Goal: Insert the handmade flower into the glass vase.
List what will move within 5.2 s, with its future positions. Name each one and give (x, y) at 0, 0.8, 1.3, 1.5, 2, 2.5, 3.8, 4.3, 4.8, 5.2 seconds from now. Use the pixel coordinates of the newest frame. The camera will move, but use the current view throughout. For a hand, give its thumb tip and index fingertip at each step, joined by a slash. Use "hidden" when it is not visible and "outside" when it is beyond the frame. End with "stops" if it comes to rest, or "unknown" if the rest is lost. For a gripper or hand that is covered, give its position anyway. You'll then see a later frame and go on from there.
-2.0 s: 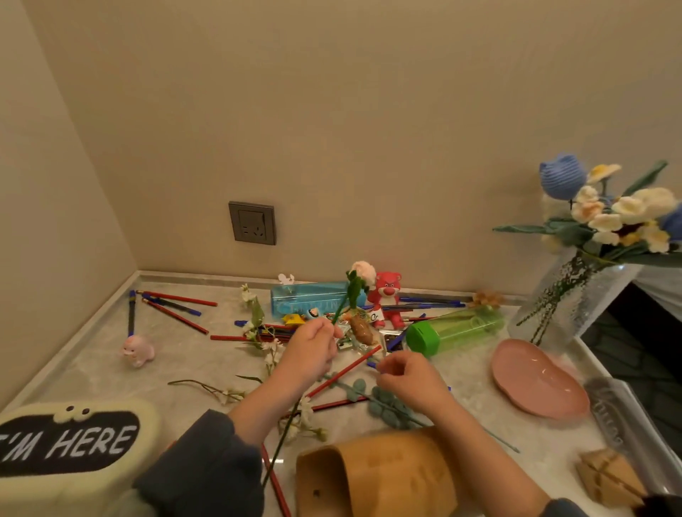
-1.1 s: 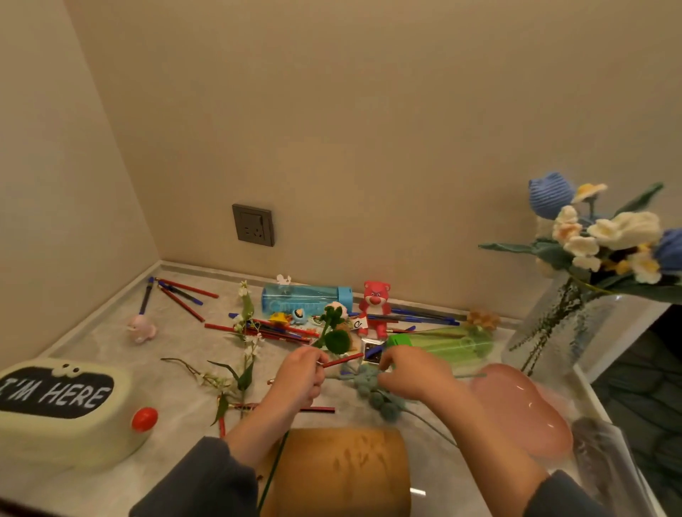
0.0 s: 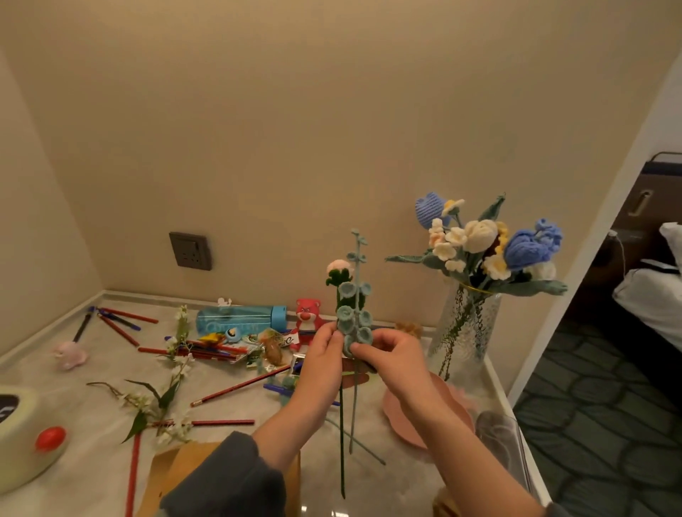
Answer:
pink crochet rose with green stem: (340, 293) (264, 331) (271, 315) (279, 295) (391, 237) (468, 187) (461, 70) (476, 101) (467, 86) (503, 72)
teal crochet eucalyptus sprig: (355, 311) (281, 341) (291, 326) (299, 308) (415, 260) (482, 220) (497, 70) (509, 108) (502, 89) (537, 75)
teal crochet eucalyptus sprig: (330, 422) (313, 409) (331, 363) (351, 318) (425, 288) (505, 233) (564, 147) (529, 199) (533, 211) (533, 211)
left hand: (339, 329)/(357, 323) (290, 362)/(288, 369) (297, 344)/(298, 346) (310, 324)/(307, 328) (440, 302)/(419, 286) (495, 278)/(485, 243) (483, 102)/(490, 100) (497, 137)/(501, 138) (490, 123)/(498, 120) (514, 119)/(528, 113)
right hand: (349, 348)/(350, 344) (331, 417)/(324, 404) (369, 371)/(353, 386) (374, 356)/(361, 358) (427, 338)/(413, 342) (495, 228)/(509, 208) (573, 113)/(582, 107) (522, 184)/(540, 179) (518, 181)/(564, 169) (536, 58)/(546, 36)

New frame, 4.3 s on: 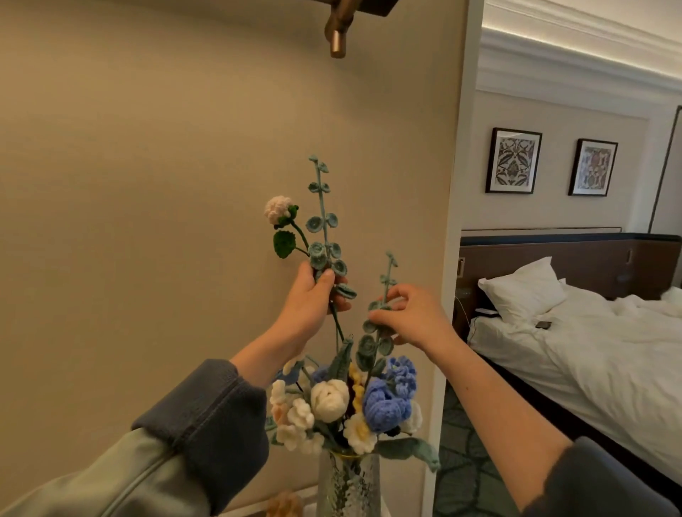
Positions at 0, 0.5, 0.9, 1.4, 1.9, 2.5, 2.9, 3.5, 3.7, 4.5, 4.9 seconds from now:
pink crochet rose with green stem: (298, 235) (283, 224) (313, 213) (311, 225) (269, 219) (258, 217) (272, 228) (301, 266) (315, 287) (316, 332) (316, 332)
teal crochet eucalyptus sprig: (327, 250) (312, 238) (339, 232) (339, 239) (357, 224) (342, 308) (335, 318) (340, 332) (343, 336) stops
teal crochet eucalyptus sprig: (376, 336) (382, 353) stops
left hand: (329, 268)/(335, 268) (317, 258)/(325, 255) (338, 257)/(349, 252) (332, 263)/(341, 259) (283, 233)/(296, 227) (272, 231)/(285, 220) (287, 249)/(299, 242) (315, 287)/(323, 282) (329, 312)/(334, 312) (286, 321)/(285, 345) (256, 376)/(269, 370)
right hand: (366, 313)/(381, 305) (361, 312)/(400, 287) (339, 205)/(344, 183) (335, 219)/(339, 201) (363, 195)/(370, 181) (339, 290)/(342, 274) (336, 301)/(331, 295) (339, 322)/(342, 305) (338, 321)/(341, 306) (346, 292)/(353, 278) (389, 321)/(376, 309)

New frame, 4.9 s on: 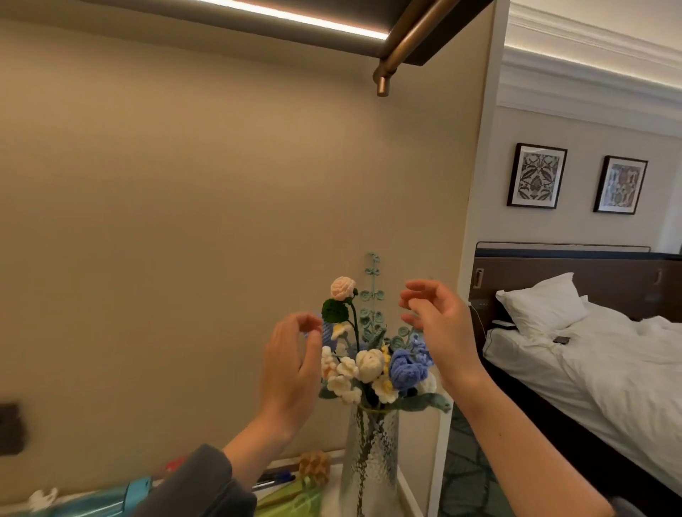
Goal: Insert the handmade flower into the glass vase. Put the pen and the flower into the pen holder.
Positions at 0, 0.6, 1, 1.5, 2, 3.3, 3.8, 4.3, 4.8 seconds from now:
glass vase with crochet bouquet: (371, 448) (371, 448) (373, 452) (378, 452) (375, 464) stops
left hand: (316, 330)/(325, 326) (342, 461)/(349, 470) (355, 482)/(338, 423) (367, 468)/(355, 414) (361, 464)/(339, 435) outside outside outside outside
right hand: (414, 299)/(405, 288) (387, 468)/(388, 443) (356, 430)/(375, 397) (364, 424)/(380, 394) (373, 440)/(406, 406) outside outside outside outside

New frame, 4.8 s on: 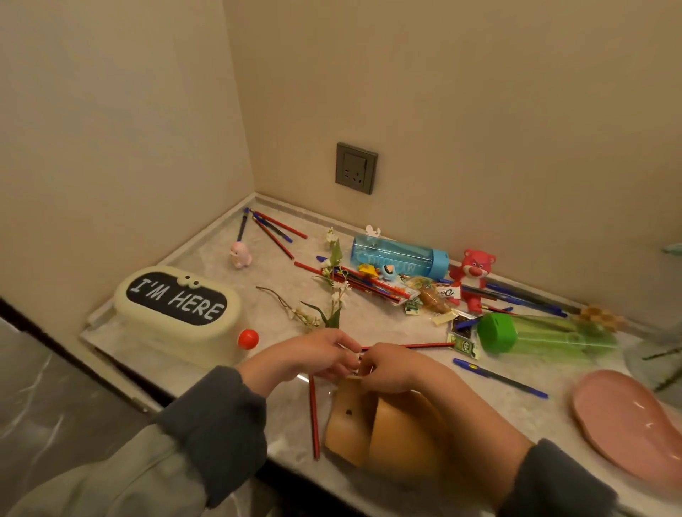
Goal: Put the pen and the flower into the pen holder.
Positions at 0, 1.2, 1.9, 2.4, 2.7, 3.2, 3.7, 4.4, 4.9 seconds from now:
bamboo pen holder: (394, 432) (184, 180) (173, 190) (193, 215) stops
small pink figurine: (241, 255) hidden (243, 247) (266, 260) stops
bunch of red pencils and blue pens: (271, 229) (271, 229) (271, 229) (271, 229) (271, 229) (271, 229) (268, 216) (280, 224) (297, 211)
left hand: (355, 360)/(361, 351) (170, 115)/(180, 111) (156, 147)/(165, 146) (179, 172)/(188, 171) (178, 174)/(181, 167) (266, 182)/(269, 162) (275, 221)/(254, 204) (271, 233)/(262, 206) (290, 216)/(290, 211)
right hand: (359, 384)/(356, 380) (222, 119)/(214, 107) (231, 244)/(229, 240) (257, 256)/(254, 246) (253, 259)/(253, 244) (274, 218)/(273, 211) (277, 230)/(287, 215) (294, 231)/(297, 228) (292, 215)/(289, 222)

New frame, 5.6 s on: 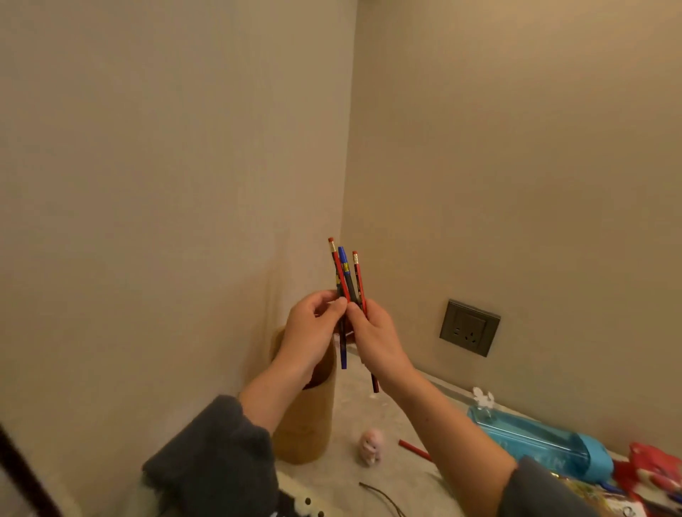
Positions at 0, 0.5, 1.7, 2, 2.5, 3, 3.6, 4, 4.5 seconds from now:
bunch of red pencils and blue pens: (351, 307) (302, 304) (307, 362) (309, 376) stops
left hand: (341, 296)/(347, 291) (292, 305)/(292, 291) (342, 357)/(343, 342) (444, 424)/(437, 399) outside outside outside outside outside
right hand: (345, 299)/(330, 301) (293, 311)/(283, 294) (370, 372)/(364, 348) (482, 438)/(471, 417) outside outside outside outside outside

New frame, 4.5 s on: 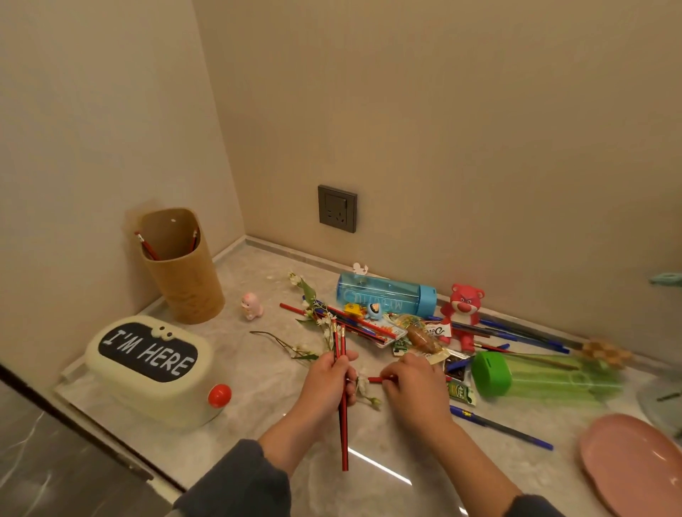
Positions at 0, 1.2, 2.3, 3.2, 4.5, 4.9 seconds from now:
red pencil: (343, 397) (212, 258) (174, 244) (160, 251) stops
red pencil: (345, 397) (212, 258) (175, 244) (165, 254) stops
red pencil: (405, 379) (228, 260) (185, 247) (178, 251) stops
left hand: (344, 358)/(357, 357) (215, 232)/(228, 225) (154, 224)/(163, 220) (311, 276)/(313, 262) (319, 318)/(320, 303) (292, 275)/(302, 273)
right hand: (385, 372)/(378, 369) (208, 247)/(199, 245) (160, 253)/(167, 264) (337, 287)/(326, 281) (329, 315)/(323, 328) (299, 284)/(284, 288)

